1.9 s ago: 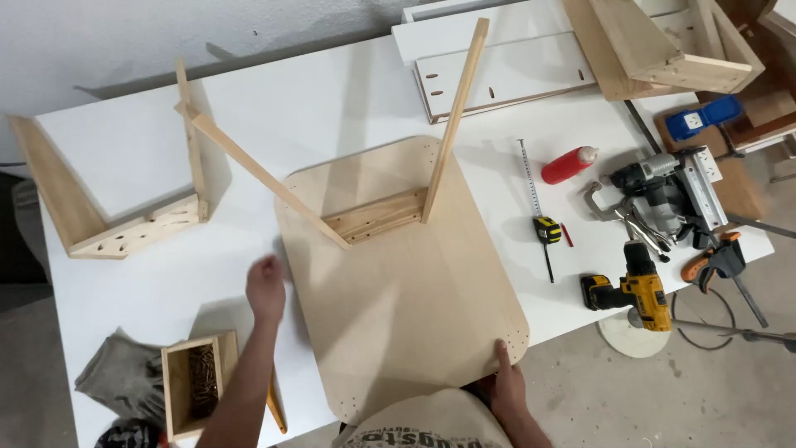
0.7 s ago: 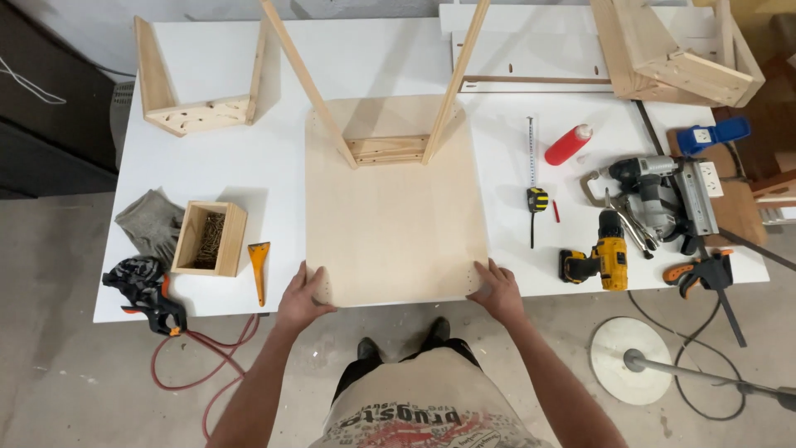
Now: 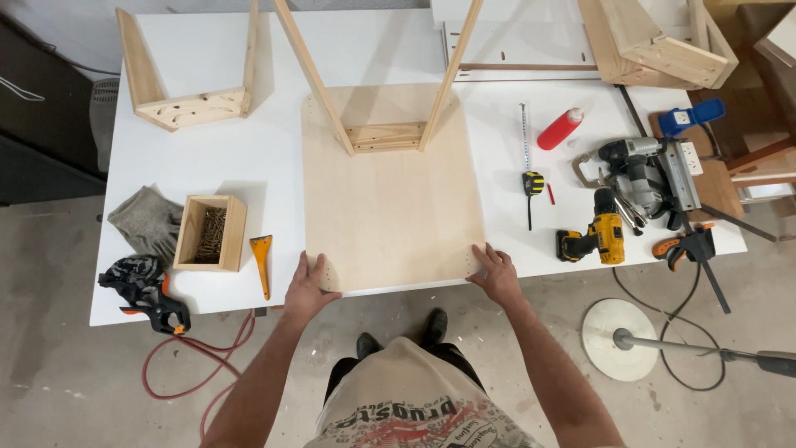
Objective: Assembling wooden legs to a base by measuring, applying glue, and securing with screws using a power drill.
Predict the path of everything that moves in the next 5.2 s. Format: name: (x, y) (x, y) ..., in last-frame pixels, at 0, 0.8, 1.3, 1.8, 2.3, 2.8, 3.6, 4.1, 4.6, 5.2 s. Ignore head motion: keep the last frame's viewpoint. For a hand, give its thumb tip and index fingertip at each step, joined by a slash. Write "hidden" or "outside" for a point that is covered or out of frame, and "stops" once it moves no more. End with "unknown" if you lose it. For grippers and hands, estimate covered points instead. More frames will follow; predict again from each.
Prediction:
yellow and black tape measure: (532, 183) (531, 183) (515, 218) (511, 230) (508, 233) (508, 233) (508, 233) (508, 233) hidden hidden
U-shaped wooden leg pair with crossbar: (193, 108) (193, 108) (193, 108) (193, 108) (190, 108) (176, 105) (198, 184) (373, 257) (403, 248) (391, 225)
left hand: (341, 296)/(320, 256) (350, 302)/(324, 275) (349, 305)/(327, 286) (270, 209)/(257, 210) (177, 89)/(192, 110) (173, 88)/(180, 101) (194, 174)/(195, 176) (365, 250)/(358, 249) (352, 273)/(311, 256) (349, 235)/(334, 230)
right hand: (470, 278)/(475, 247) (518, 187)/(549, 176) (512, 216)/(520, 208) (497, 224)/(527, 214) (425, 279)/(432, 258) (424, 273)/(429, 259) (438, 272)/(439, 260) (438, 274)/(442, 256) (461, 248)/(467, 230) (429, 229)/(446, 244)

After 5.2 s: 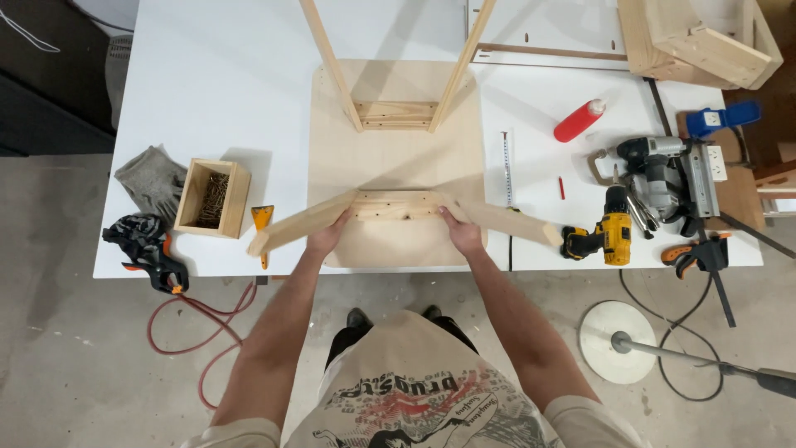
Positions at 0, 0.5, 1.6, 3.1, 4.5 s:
yellow and black tape measure: hidden hidden (520, 218) (439, 314) (434, 304)
left hand: (352, 210)/(338, 205) (346, 218)/(337, 218) (393, 224)/(409, 204) (391, 226)/(406, 206) (388, 215)/(402, 196)
right hand: (433, 212)/(450, 229) (438, 208)/(450, 226) (511, 224)/(523, 218) (433, 314)/(447, 301) (429, 304)/(443, 291)

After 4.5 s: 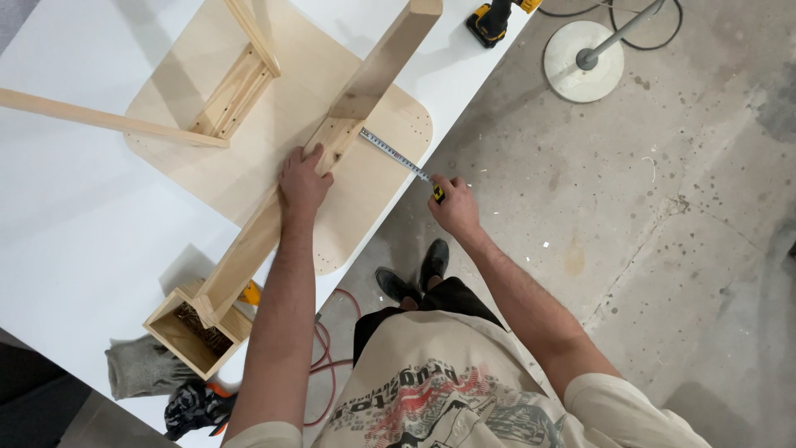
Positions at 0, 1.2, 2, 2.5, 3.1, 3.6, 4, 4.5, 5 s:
yellow and black tape measure: (439, 193) (386, 261) (388, 261) (388, 262) (440, 218) (442, 189) (440, 192) (469, 172) outside
right hand: (436, 199)/(434, 178) (381, 270)/(378, 259) (380, 269)/(377, 258) (381, 270)/(377, 259) (431, 226)/(432, 209) (439, 194)/(437, 175) (438, 198)/(436, 178) (464, 179)/(465, 161) outside

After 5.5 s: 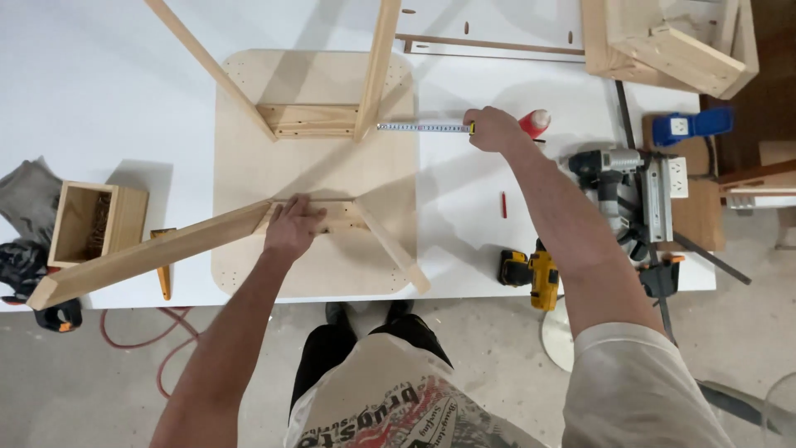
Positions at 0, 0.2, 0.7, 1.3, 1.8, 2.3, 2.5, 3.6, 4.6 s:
yellow and black tape measure: (474, 127) (475, 120) (467, 117) (471, 119) (465, 183) (471, 226) stops
right hand: (474, 138)/(466, 125) (475, 128)/(468, 114) (468, 124)/(460, 113) (472, 126)/(463, 113) (472, 191)/(458, 181) (477, 234)/(466, 225) stops

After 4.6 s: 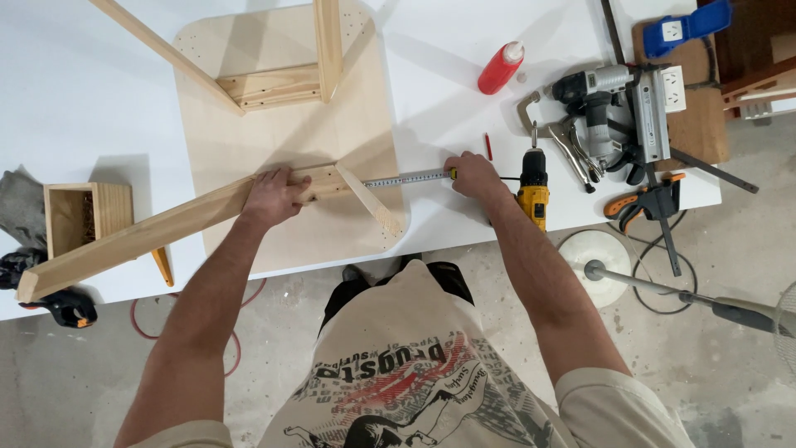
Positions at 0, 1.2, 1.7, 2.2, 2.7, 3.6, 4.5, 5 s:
yellow and black tape measure: (454, 173) (436, 57) (437, 54) (448, 161) (453, 177) (453, 176) (356, 303) (340, 299)
U-shaped wooden leg pair with crossbar: (303, 185) (302, 186) (302, 187) (302, 185) (301, 186) (303, 185) (284, 196) (288, 195)
left hand: (299, 204)/(308, 185) (304, 202)/(313, 182) (302, 205)/(312, 184) (300, 204)/(310, 181) (299, 205)/(310, 181) (300, 205)/(309, 181) (286, 214)/(293, 190) (283, 213)/(293, 189)
right hand: (456, 183)/(446, 171) (438, 64)/(431, 55) (442, 61)/(431, 52) (455, 162)/(447, 159) (457, 182)/(447, 175) (457, 184)/(448, 174) (348, 305)/(359, 292) (337, 300)/(349, 290)

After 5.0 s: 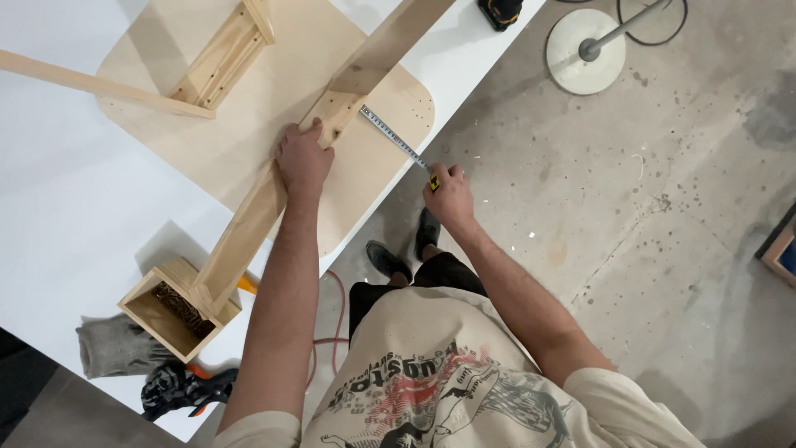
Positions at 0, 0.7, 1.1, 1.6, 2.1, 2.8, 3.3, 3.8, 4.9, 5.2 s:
yellow and black tape measure: (434, 183) (434, 188) (391, 245) (380, 249) (378, 248) (379, 249) (380, 247) (414, 217) (442, 172) (444, 174)
right hand: (432, 186)/(435, 169) (430, 193)/(433, 175) (384, 253)/(382, 240) (375, 253)/(368, 251) (373, 253)/(367, 248) (373, 253)/(367, 249) (372, 252)/(369, 243) (409, 223)/(405, 213) (438, 179)/(435, 169) (440, 180)/(437, 170)

